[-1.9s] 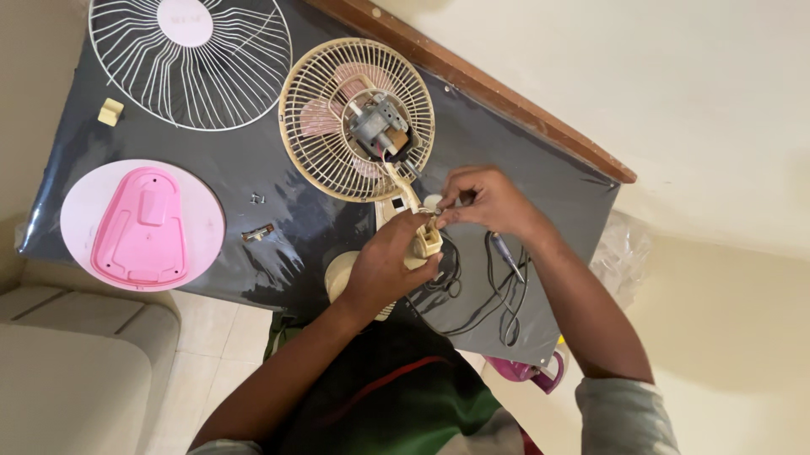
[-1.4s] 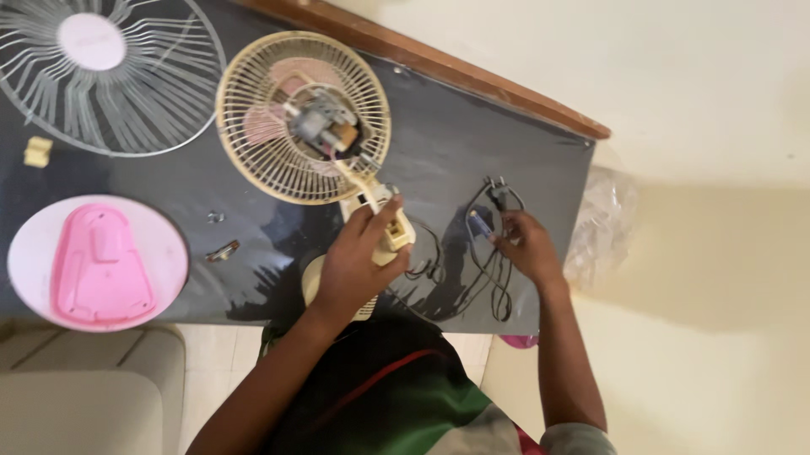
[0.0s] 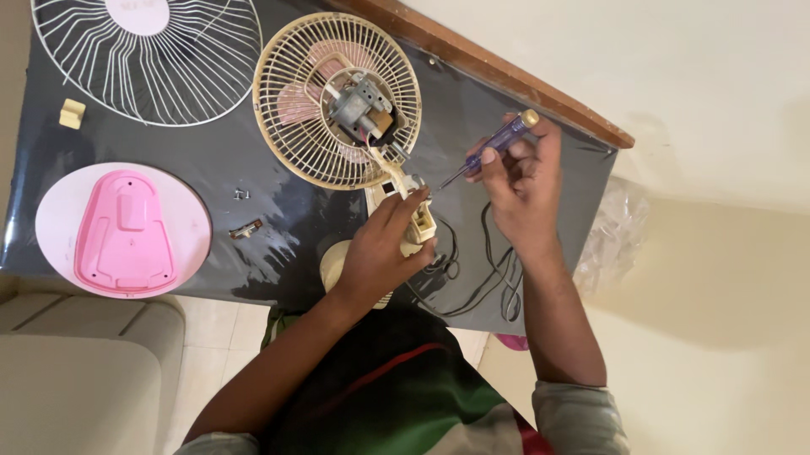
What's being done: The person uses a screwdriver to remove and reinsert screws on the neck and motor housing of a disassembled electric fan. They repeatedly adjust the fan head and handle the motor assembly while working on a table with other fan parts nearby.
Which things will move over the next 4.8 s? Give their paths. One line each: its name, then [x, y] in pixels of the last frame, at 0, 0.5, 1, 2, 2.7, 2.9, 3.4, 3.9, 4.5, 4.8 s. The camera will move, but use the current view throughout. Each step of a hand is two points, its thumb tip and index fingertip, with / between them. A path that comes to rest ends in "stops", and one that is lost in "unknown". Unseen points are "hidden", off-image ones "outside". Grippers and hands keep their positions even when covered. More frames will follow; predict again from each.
blue-handled screwdriver: [489, 148] [482, 149] [482, 150] [483, 147] [479, 148] [481, 144] [480, 145] [483, 143] [472, 149] [459, 152]
right hand: [486, 151]/[513, 124] [482, 149]/[508, 121] [483, 151]/[505, 119] [483, 148]/[504, 117] [480, 148]/[500, 117] [484, 145]/[507, 113] [484, 145]/[505, 115] [485, 144]/[507, 111] [476, 151]/[506, 96] [455, 159]/[470, 120]

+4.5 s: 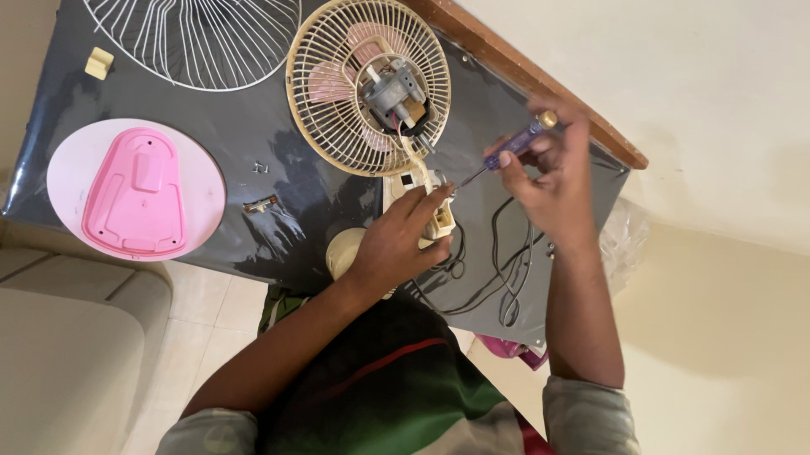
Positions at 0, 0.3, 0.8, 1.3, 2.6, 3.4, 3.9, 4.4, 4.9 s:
blue-handled screwdriver: [509, 149] [499, 150] [492, 150] [498, 161] [502, 161] [503, 167] [495, 158] [498, 161] [552, 181]
left hand: [446, 240]/[448, 184] [445, 239]/[448, 183] [443, 240]/[447, 186] [442, 241]/[449, 188] [442, 247]/[448, 193] [441, 249]/[449, 195] [441, 250]/[450, 197] [438, 247]/[449, 196] [441, 246]/[425, 188]
right hand: [508, 153]/[547, 102] [488, 158]/[510, 121] [504, 114]/[516, 120] [486, 145]/[538, 134] [501, 136]/[511, 105] [510, 179]/[506, 159] [483, 171]/[491, 148] [494, 176]/[501, 157] [564, 165]/[562, 170]

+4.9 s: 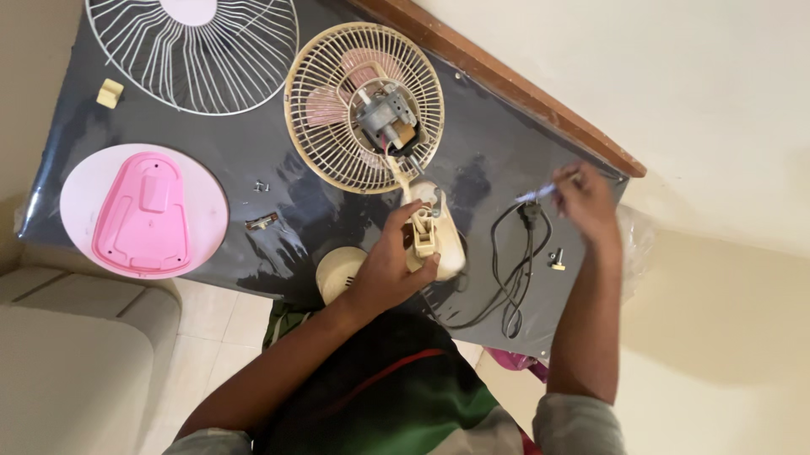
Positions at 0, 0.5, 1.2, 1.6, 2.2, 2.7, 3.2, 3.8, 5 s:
blue-handled screwdriver: [547, 190] [509, 227] stops
fan head with cream cage, pink blades and motor: [363, 107] [363, 107] [363, 107] [363, 107] [363, 107] [363, 107] [375, 103] [383, 90] [381, 80]
cream fan stand with neck and base: [430, 238] [456, 258] [456, 254] [456, 256] [453, 252] [450, 242] [455, 234] [459, 225] [456, 221]
white gear with metal link arm: [435, 202] [453, 199] [464, 200] [465, 202] [466, 197] [462, 191] [465, 186] [476, 183] [472, 175]
left hand: [437, 259]/[419, 202] [421, 242]/[406, 193] [424, 221]/[425, 203] [421, 216]/[415, 216] [423, 217]/[417, 215] [386, 186]/[377, 175] [381, 124]/[372, 87] [379, 113]/[362, 76] [381, 109]/[362, 72]
right hand: [558, 174]/[556, 178] [522, 212]/[537, 209] [422, 253]/[446, 229] [421, 248]/[442, 232] [433, 224]/[429, 222] [431, 207]/[431, 209] [434, 207]/[435, 193] [439, 201]/[443, 182] [445, 201]/[440, 189]

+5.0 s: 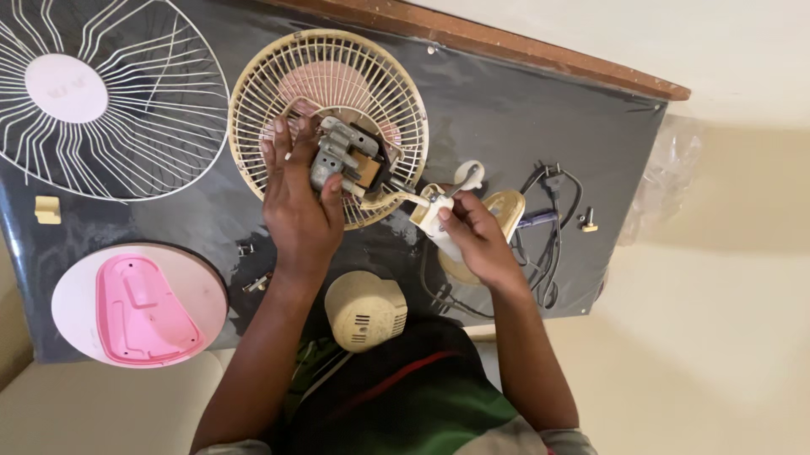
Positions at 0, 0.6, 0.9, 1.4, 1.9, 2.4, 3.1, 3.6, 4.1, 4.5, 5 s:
fan head with cream cage, pink blades and motor: [329, 130] [319, 115] [316, 113] [315, 117] [317, 121] [306, 128] [338, 114] [355, 126] [338, 126] [347, 129] [338, 144]
cream fan stand with neck and base: [463, 233] [477, 216] [462, 219] [451, 232] [448, 235] [438, 252] [442, 280] [452, 270] [421, 242] [422, 250] [424, 256]
white gear with metal link arm: [470, 176] [471, 163] [457, 168] [451, 178] [440, 177] [419, 186] [443, 201] [466, 216] [431, 198] [438, 197] [439, 204]
left hand: [338, 168]/[305, 125] [335, 189]/[315, 144] [327, 186]/[314, 147] [324, 184]/[309, 145] [331, 186]/[314, 145] [337, 178]/[317, 140] [373, 287]/[362, 212] [376, 288]/[368, 219] [402, 266]/[380, 212] [417, 249]/[395, 200] [409, 235]/[380, 183]
right hand: [446, 215]/[438, 198] [470, 216]/[451, 187] [447, 216]/[437, 190] [426, 222]/[420, 210] [424, 220]/[416, 199] [401, 243]/[412, 213] [417, 281]/[433, 232] [404, 280]/[453, 239] [424, 230]/[455, 177] [413, 228]/[446, 173] [415, 219]/[440, 184]

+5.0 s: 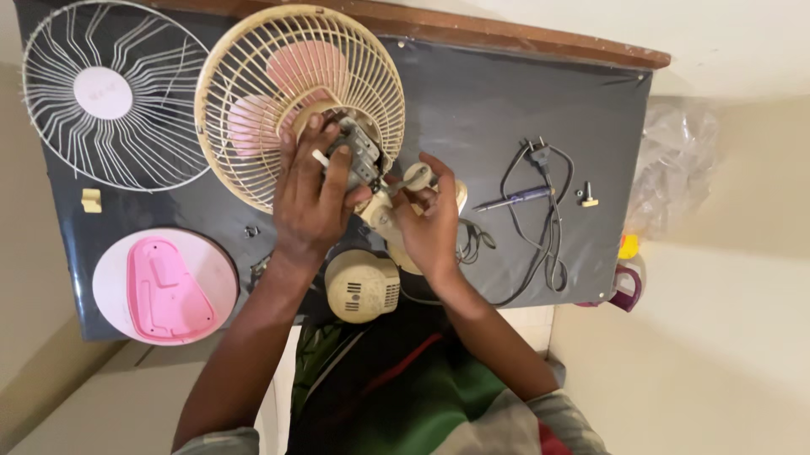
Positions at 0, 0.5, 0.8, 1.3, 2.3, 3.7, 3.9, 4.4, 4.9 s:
fan head with cream cage, pink blades and motor: [301, 111] [297, 108] [292, 105] [289, 116] [300, 132] stops
white gear with metal link arm: [419, 177] [421, 176] [417, 182] [406, 201] [400, 204] [391, 202] stops
left hand: [373, 194]/[344, 147] [366, 160]/[333, 123] [359, 158]/[330, 121] [358, 159]/[328, 124] [340, 156]/[318, 128] [392, 229]/[374, 202] [391, 220]/[382, 199] stops
right hand: [396, 192]/[419, 158] [427, 187]/[442, 150] [421, 193]/[437, 158] [407, 218]/[411, 183] [404, 228]/[405, 181] [405, 220]/[399, 181] [402, 218]/[396, 183] [402, 220]/[395, 180] [508, 187]/[510, 161]

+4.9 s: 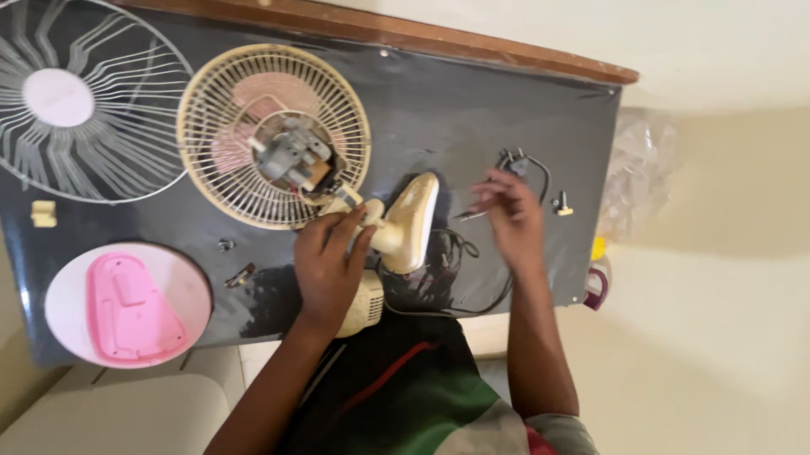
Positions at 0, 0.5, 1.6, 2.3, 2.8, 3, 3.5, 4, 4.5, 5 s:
blue-handled screwdriver: [487, 210] [499, 203] [448, 147] [355, 158] [350, 164] [345, 167] [332, 174] [305, 194] [304, 191] [310, 184]
cream fan stand with neck and base: [395, 230] [398, 223] [386, 237] [376, 239] [379, 243] stops
white gear with metal link arm: [371, 211] [370, 209] [371, 229] [366, 231] [369, 230] [370, 231] stops
left hand: [372, 230]/[360, 208] [370, 226]/[357, 207] [376, 248]/[361, 225] stops
right hand: [487, 197]/[489, 171] [525, 195]/[533, 182] [471, 120]/[489, 74] [351, 141]/[352, 85] [343, 153]/[341, 93] [340, 156]/[338, 96] [328, 171]/[312, 110] [292, 199]/[264, 150] [299, 174]/[261, 139] [300, 164]/[278, 154]

